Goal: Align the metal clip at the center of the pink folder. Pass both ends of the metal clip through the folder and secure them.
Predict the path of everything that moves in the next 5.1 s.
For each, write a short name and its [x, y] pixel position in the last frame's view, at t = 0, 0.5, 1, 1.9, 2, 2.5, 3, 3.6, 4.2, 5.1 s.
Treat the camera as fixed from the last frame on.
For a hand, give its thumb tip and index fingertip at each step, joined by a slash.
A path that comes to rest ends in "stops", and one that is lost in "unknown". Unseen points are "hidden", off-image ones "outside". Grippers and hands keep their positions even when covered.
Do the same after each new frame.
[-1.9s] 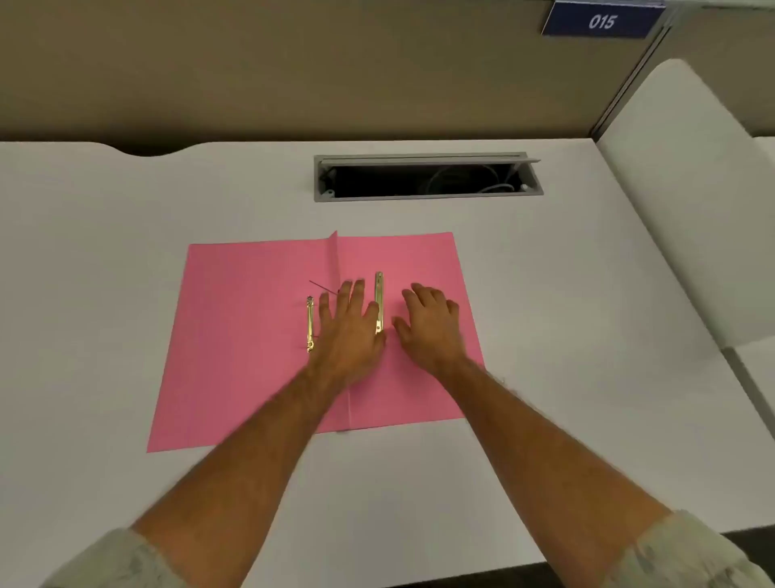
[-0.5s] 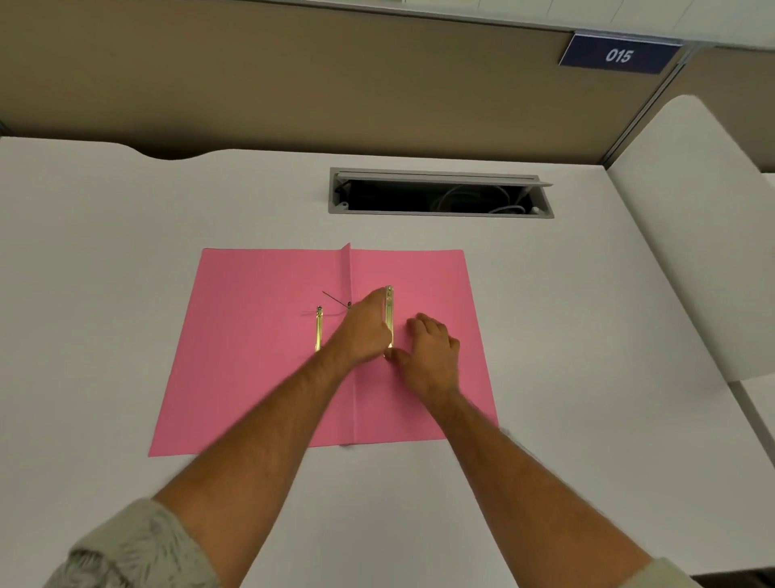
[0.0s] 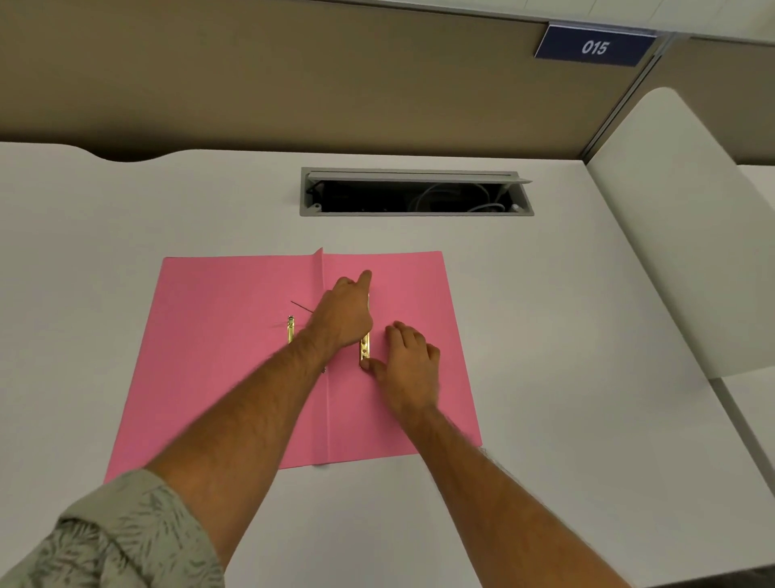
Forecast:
gold metal clip bar: [366, 330] [366, 325] [370, 315] [369, 327] [370, 326] [351, 323] [331, 326] stops
left hand: [361, 312]/[367, 270] [357, 305]/[365, 270] [365, 287]/[365, 267] [310, 384]/[313, 335] [317, 386]/[319, 334] [339, 392]/[333, 337] [339, 377]/[339, 336] [334, 372]/[341, 340] [333, 372]/[339, 340] [321, 369]/[334, 341]
right hand: [366, 357]/[391, 326] [367, 358]/[390, 325] [365, 344]/[369, 321] [373, 335]/[369, 336] [373, 336]/[369, 336] [353, 330]/[355, 326] [332, 333]/[335, 331] stops

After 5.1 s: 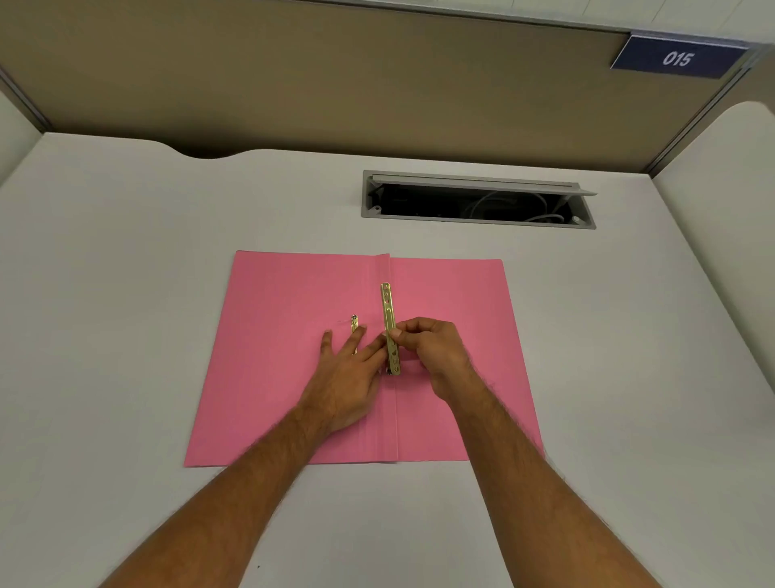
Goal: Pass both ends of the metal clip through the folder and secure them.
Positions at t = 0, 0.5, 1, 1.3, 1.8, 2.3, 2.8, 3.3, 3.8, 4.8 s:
gold metal clip bar: [391, 329] [390, 327] [392, 328] [392, 339] [388, 344] stops
left hand: [380, 367]/[393, 341] [380, 367]/[392, 339] [379, 368]/[393, 340] [375, 369]/[388, 342] [374, 365]/[385, 336] [368, 363]/[377, 334] [383, 331]/[384, 301] [390, 336]/[371, 299] [395, 353]/[374, 300] [393, 353]/[391, 317]
right hand: [390, 335]/[391, 335] [390, 333]/[391, 333] [394, 336]/[393, 335] [394, 347]/[395, 345] [390, 346]/[396, 349] [391, 347]/[399, 349] [389, 341]/[405, 350] [389, 339]/[406, 350] [386, 316]/[384, 313] [391, 300]/[388, 301]

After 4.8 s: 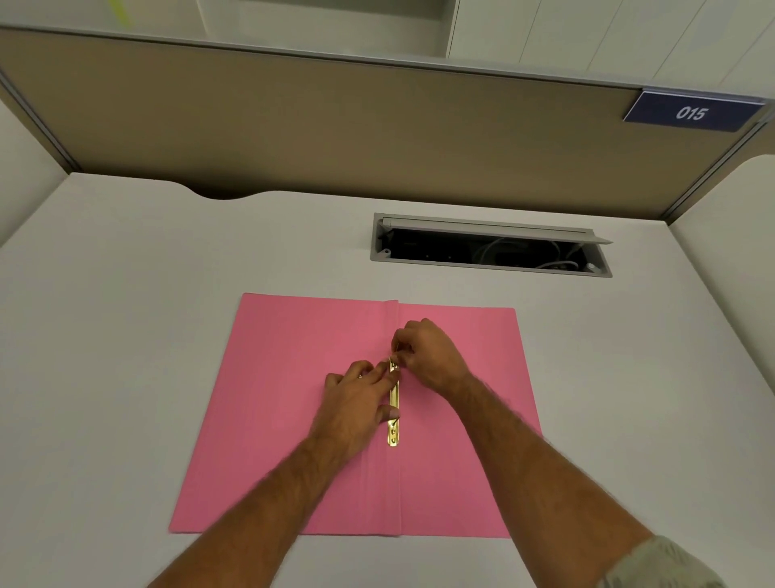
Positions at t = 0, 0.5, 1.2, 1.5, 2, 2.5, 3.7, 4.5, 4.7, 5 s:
left hand: [398, 407]/[398, 367] [397, 407]/[395, 367] [399, 407]/[397, 365] [398, 408]/[397, 365] [398, 406]/[397, 368] [398, 413]/[396, 373] [399, 412]/[395, 372] [332, 368]/[338, 344] [242, 390]/[233, 371] [212, 410]/[191, 393]
right hand: [397, 350]/[394, 350] [394, 351]/[391, 351] [405, 347]/[403, 349] [426, 372]/[414, 366] [402, 422]/[393, 417] [403, 447]/[398, 437] [394, 459]/[392, 453] [402, 452]/[401, 432] [403, 448]/[408, 425] [404, 446]/[401, 431]

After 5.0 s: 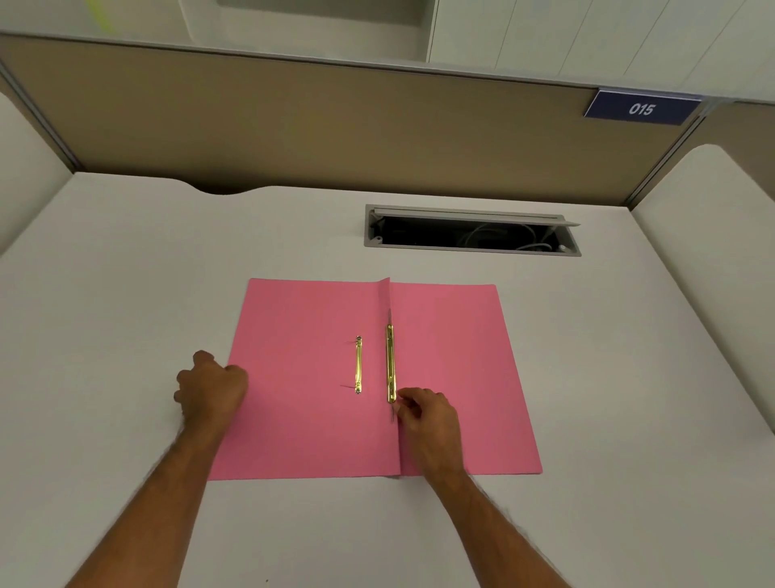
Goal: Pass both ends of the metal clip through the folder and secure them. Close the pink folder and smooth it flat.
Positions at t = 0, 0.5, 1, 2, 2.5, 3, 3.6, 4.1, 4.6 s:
pink folder: [375, 377] [372, 377] [374, 368] [435, 362] [453, 366] [448, 376] [446, 374] [413, 326] [312, 273]
left hand: [229, 376]/[208, 364] [246, 351]/[230, 366] [258, 302]/[257, 310] [409, 298]/[405, 309] [457, 399]/[436, 369] [416, 400]/[411, 376] [402, 389]/[398, 369] [359, 341]/[352, 323] [248, 297]/[247, 274]
right hand: [401, 402]/[398, 390] [400, 403]/[401, 386] [396, 401]/[394, 382] [467, 307]/[453, 316] [512, 338]/[509, 329] [504, 377]/[517, 374] [497, 374]/[517, 371] [466, 339]/[478, 335] [385, 322]/[385, 303]

